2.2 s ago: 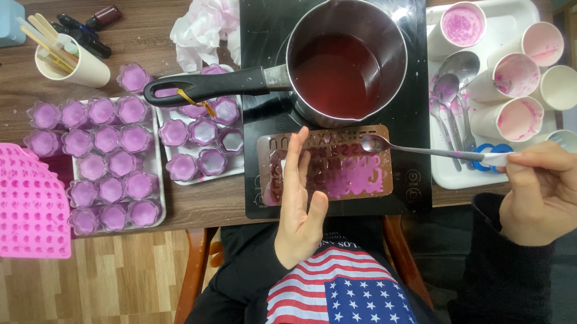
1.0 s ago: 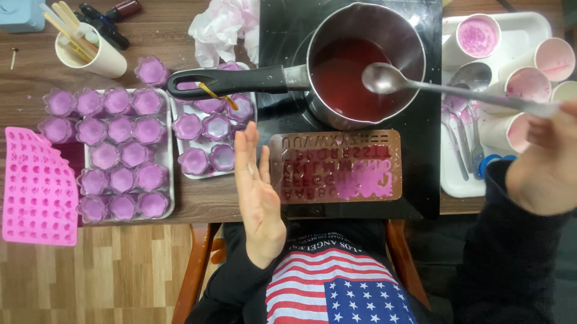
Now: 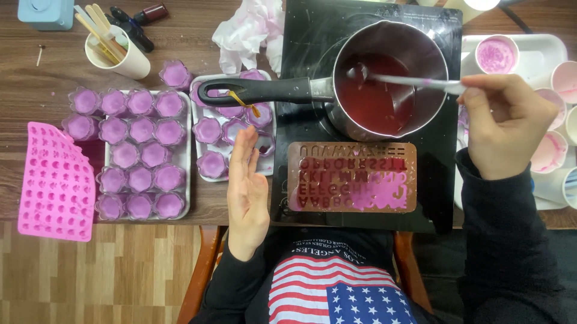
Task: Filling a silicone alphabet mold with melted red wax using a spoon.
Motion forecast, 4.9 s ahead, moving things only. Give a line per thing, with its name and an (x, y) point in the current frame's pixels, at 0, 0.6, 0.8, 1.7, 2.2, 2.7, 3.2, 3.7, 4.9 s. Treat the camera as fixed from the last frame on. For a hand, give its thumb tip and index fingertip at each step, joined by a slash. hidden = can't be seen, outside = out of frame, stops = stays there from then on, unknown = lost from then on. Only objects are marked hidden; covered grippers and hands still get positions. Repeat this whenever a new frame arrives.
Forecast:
long-handled metal spoon: (408, 81) (404, 99) (410, 97) (407, 146) (391, 158) (391, 155) (395, 155) (396, 156) (394, 162)
left hand: (261, 173)/(242, 130) (262, 169)/(242, 126) (264, 167)/(245, 125) (303, 174)/(282, 124) (287, 173)/(265, 124) (283, 175)/(262, 125) stops
right hand: (473, 89)/(468, 81) (481, 111)/(475, 106) (491, 113)/(486, 112) (491, 156)/(488, 156) (462, 162)/(458, 159) (463, 159)/(458, 157) (468, 159)/(463, 157) (468, 163)/(464, 158) (466, 169)/(465, 165)

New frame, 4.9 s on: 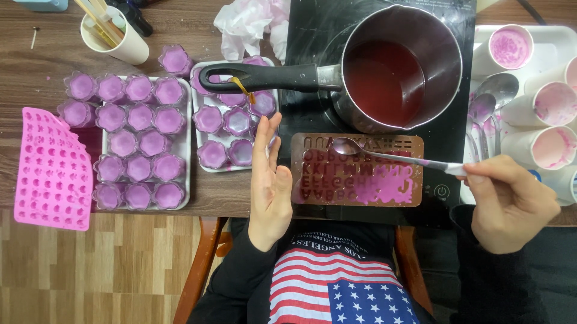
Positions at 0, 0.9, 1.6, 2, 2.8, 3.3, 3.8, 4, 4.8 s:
long-handled metal spoon: (398, 158) (387, 178) (399, 168) (386, 188) (407, 158) (380, 177) (362, 194) (366, 184) (379, 169)
left hand: (284, 168)/(263, 117) (283, 169)/(261, 117) (276, 162)/(254, 115) (277, 163)/(257, 116) (277, 162)/(255, 115) (276, 163)/(254, 116) (271, 163)/(250, 115) stops
right hand: (474, 167)/(473, 163) (459, 181)/(463, 181) (479, 180)/(483, 174) (459, 188)/(464, 186) (485, 170)/(486, 166) (451, 179)/(458, 178) (431, 188)/(432, 186) (434, 181)/(438, 179) (451, 172)/(456, 173)

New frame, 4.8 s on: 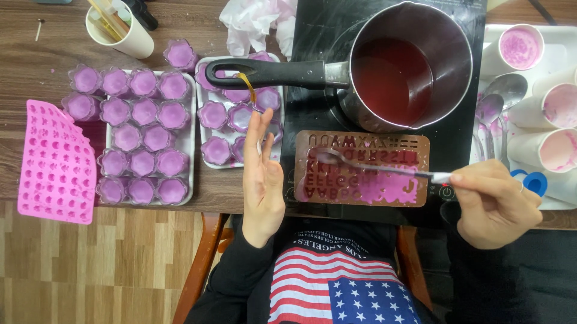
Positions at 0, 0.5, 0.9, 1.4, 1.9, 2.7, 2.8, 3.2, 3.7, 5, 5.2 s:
long-handled metal spoon: (382, 168) (382, 161) (385, 166) (383, 154) (394, 184) (386, 150) (387, 150) (383, 164) (394, 153) (413, 97) (420, 93)
right hand: (456, 172)/(460, 173) (453, 165)/(457, 165) (459, 168)/(461, 170) (453, 158)/(456, 159) (468, 177)/(472, 174) (455, 150)/(458, 156) (457, 150)/(460, 156) (454, 160)/(457, 160) (473, 156)/(476, 156) (487, 103)/(485, 98) (504, 108)/(499, 106)

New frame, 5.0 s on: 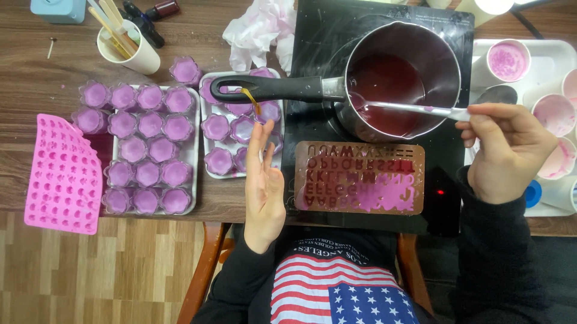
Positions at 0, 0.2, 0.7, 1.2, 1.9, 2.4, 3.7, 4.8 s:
long-handled metal spoon: (408, 107) (415, 103) (427, 108) (402, 156) (393, 159) (395, 158) (389, 165) (380, 174)
left hand: (275, 167)/(256, 123) (277, 168)/(257, 123) (288, 168)/(270, 124) (283, 166)/(267, 125) (281, 168)/(265, 125) (281, 169)/(264, 124) stops
right hand: (479, 113)/(477, 108) (496, 118)/(491, 116) (513, 130)/(508, 126) (483, 165)/(478, 162) (463, 167)/(461, 164) (466, 166)/(462, 164) (459, 174)/(459, 172) (448, 175)/(450, 172)

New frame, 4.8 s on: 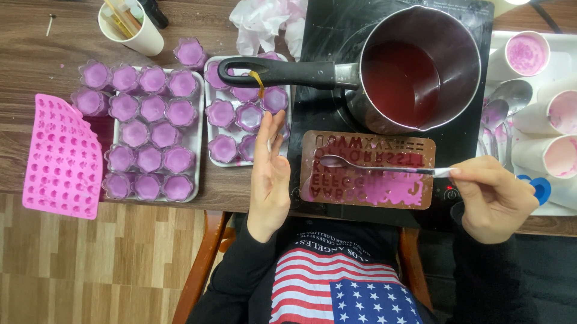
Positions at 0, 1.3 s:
long-handled metal spoon: (386, 168) (462, 96)
right hand: (455, 170)/(458, 167) (554, 133)/(549, 129)

